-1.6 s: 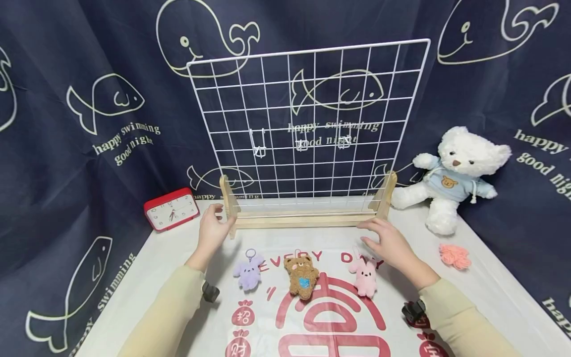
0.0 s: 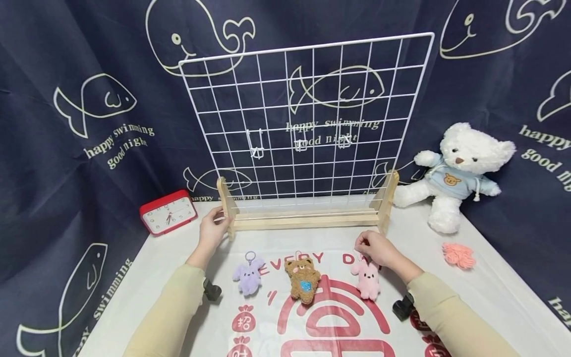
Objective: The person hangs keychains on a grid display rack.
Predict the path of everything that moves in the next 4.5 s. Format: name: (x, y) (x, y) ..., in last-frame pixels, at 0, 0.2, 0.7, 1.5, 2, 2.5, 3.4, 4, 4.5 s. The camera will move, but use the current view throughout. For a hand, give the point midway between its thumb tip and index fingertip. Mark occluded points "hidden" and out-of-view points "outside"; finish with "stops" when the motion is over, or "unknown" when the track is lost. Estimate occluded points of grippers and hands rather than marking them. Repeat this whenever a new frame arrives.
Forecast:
pink plush bunny keychain: (368, 279) (368, 278) (368, 279) (363, 261) (346, 233) (350, 222) (350, 190) (347, 177) (346, 174)
right hand: (363, 249) (363, 247) (362, 244) (361, 224) (358, 209) (358, 190) (361, 153) (360, 137) (360, 136)

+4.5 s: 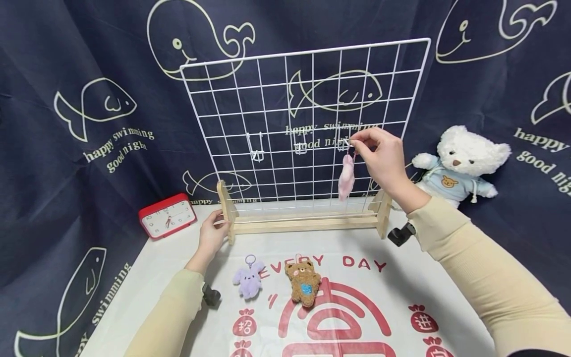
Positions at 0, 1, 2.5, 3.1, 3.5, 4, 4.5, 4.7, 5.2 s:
right hand: (359, 138) (355, 137) (368, 163) (360, 187) (353, 201) (343, 216) (327, 232) (324, 237) (314, 248)

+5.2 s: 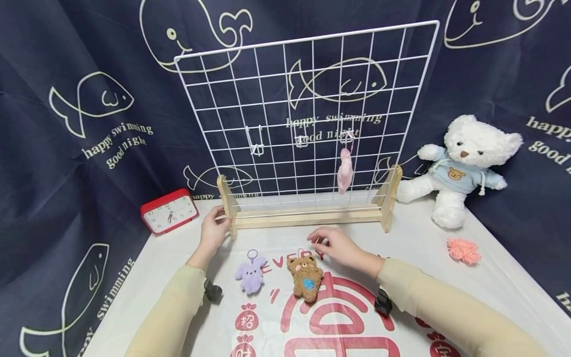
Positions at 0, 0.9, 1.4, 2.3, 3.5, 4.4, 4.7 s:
brown plush bear keychain: (306, 278) (306, 278) (306, 278) (306, 278) (308, 278) (308, 258) (306, 249)
right hand: (316, 244) (305, 250) (305, 250) (307, 247) (304, 237) (304, 223) (304, 218)

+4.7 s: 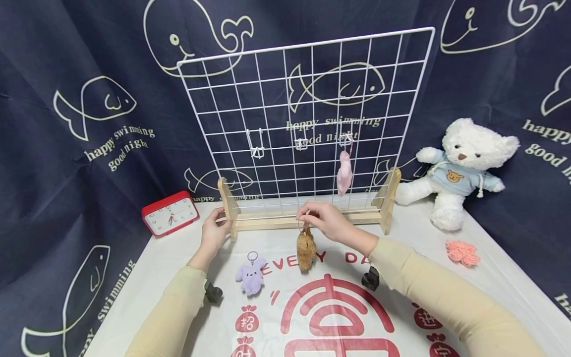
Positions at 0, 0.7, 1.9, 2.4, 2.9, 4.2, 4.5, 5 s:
brown plush bear keychain: (306, 250) (304, 228) (301, 203) (302, 196) (303, 186) (301, 178) stops
right hand: (304, 219) (304, 202) (302, 169) (304, 158) (304, 148) (304, 140) stops

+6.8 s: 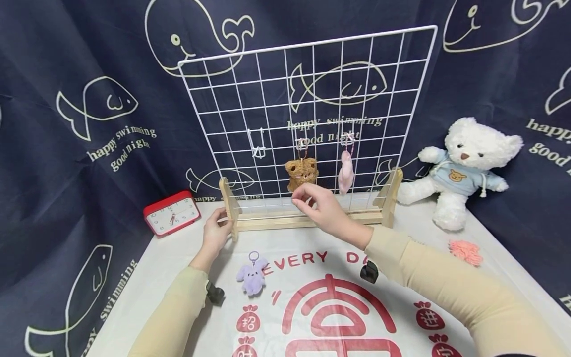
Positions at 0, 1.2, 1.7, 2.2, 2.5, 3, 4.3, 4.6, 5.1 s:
purple plush bunny keychain: (252, 278) (252, 278) (252, 278) (252, 278) (252, 278) (253, 278) (253, 278) (253, 276) (255, 265)
right hand: (298, 200) (267, 241) (257, 252) (255, 253) (256, 255) (257, 258) (257, 251) (256, 247) (258, 239)

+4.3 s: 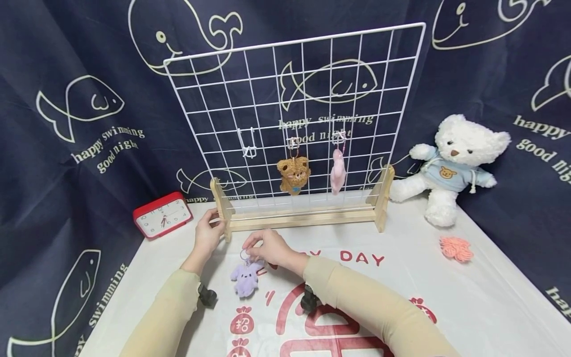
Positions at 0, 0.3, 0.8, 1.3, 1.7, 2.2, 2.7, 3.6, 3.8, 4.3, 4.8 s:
purple plush bunny keychain: (246, 279) (246, 278) (248, 266) (256, 246) (257, 239) (257, 226) (251, 214) (246, 193) (246, 187) (247, 182) (247, 181)
right hand: (249, 252) (248, 248) (251, 240) (257, 228) (258, 221) (257, 206) (252, 190) (254, 164) (254, 160) (256, 155) (256, 155)

